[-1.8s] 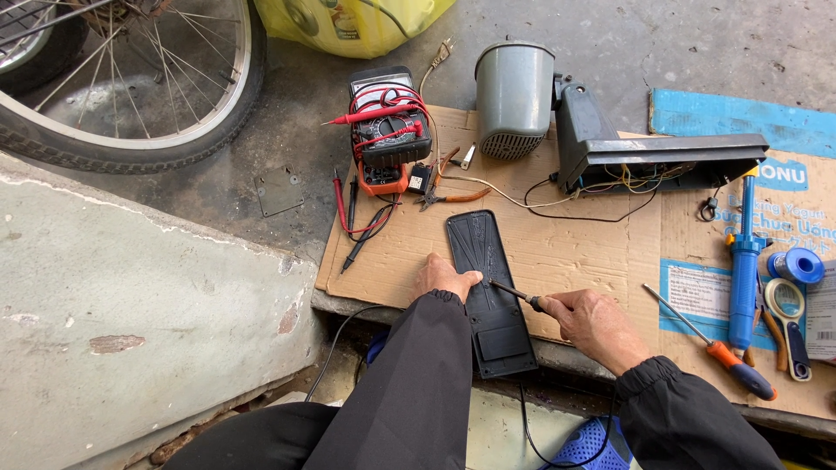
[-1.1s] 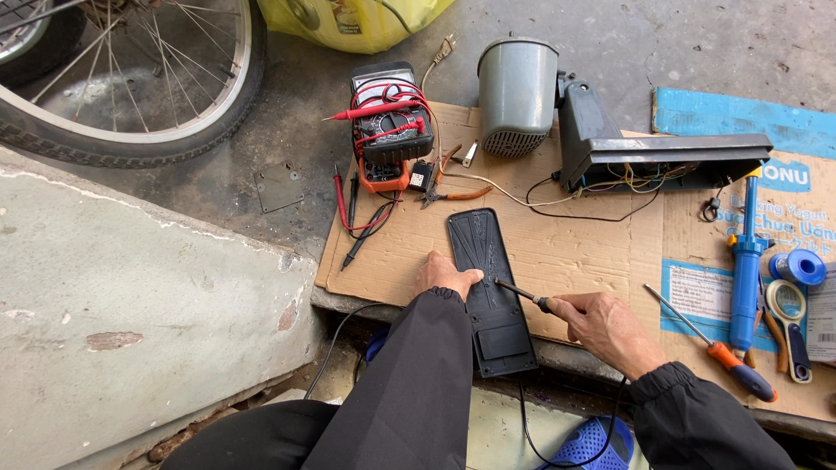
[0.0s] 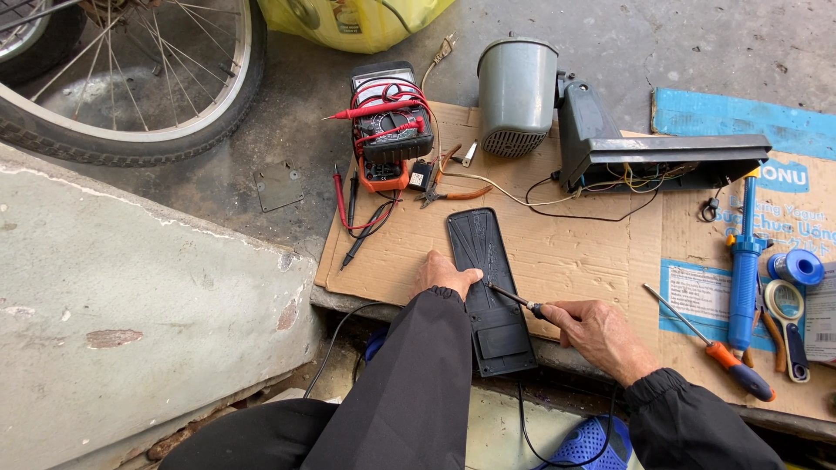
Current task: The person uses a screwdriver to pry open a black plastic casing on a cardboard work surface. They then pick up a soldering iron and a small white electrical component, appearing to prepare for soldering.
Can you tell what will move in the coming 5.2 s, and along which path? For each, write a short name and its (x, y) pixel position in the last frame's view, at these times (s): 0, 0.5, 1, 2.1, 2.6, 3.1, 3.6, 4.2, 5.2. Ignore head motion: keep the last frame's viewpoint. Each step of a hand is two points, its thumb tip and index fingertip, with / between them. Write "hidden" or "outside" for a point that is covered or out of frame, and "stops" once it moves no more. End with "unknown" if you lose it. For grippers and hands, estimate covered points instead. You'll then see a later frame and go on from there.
right hand: (546, 308)/(541, 308) (544, 310)/(539, 310) (544, 309)/(539, 307) (542, 311)/(536, 314) (541, 311)/(536, 313) (540, 312)/(534, 321) (539, 314)/(555, 357) (537, 317)/(541, 352) (536, 323)/(533, 328)

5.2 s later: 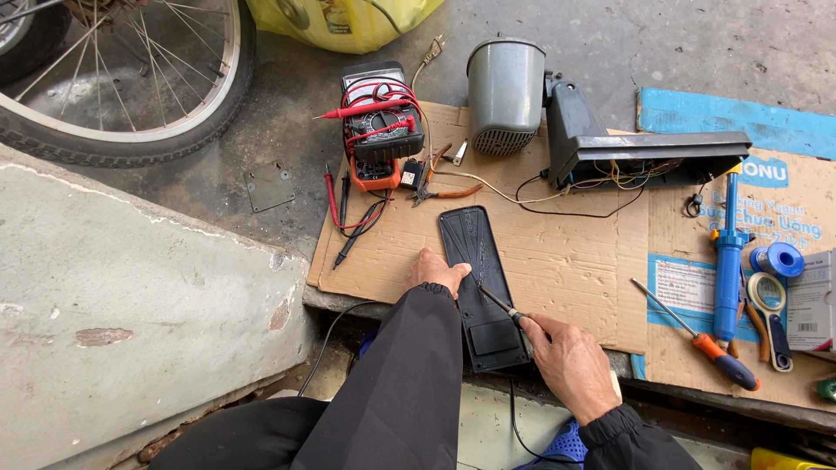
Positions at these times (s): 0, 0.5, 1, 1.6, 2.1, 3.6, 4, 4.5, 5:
corded soldering iron: (521, 320) (523, 307) (527, 302) (527, 303) (533, 303) (522, 248) (527, 257) (513, 244) (504, 240)
right hand: (525, 321)/(523, 326) (525, 307)/(524, 315) (528, 301)/(530, 315) (529, 300)/(531, 319) (538, 299)/(534, 306) (522, 244)/(528, 248) (524, 253)/(533, 258) (510, 240)/(517, 243) (502, 241)/(512, 235)

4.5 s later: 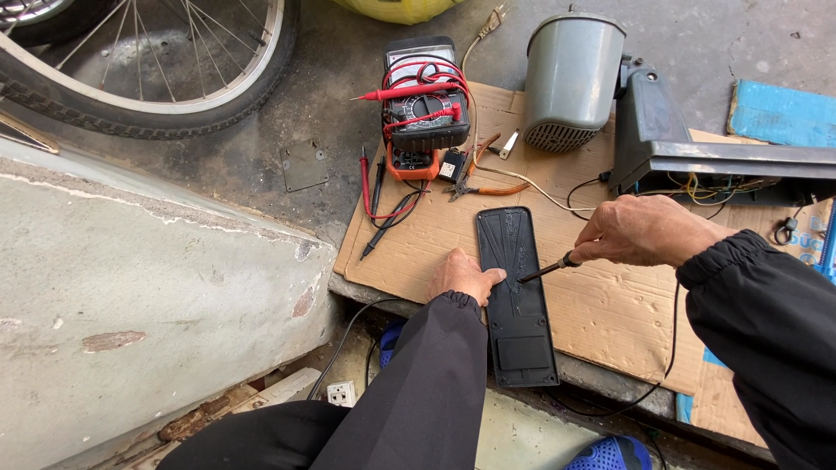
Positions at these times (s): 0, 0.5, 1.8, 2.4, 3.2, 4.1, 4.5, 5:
corded soldering iron: (573, 258) (563, 253) (551, 235) (557, 240) (591, 353) (547, 317) stops
right hand: (570, 255)/(578, 257) (561, 255)/(573, 248) (547, 235)/(560, 226) (554, 240)/(568, 234) (602, 371)/(592, 353) (556, 346)/(550, 309) (551, 344)/(555, 304) (554, 332)/(550, 318)

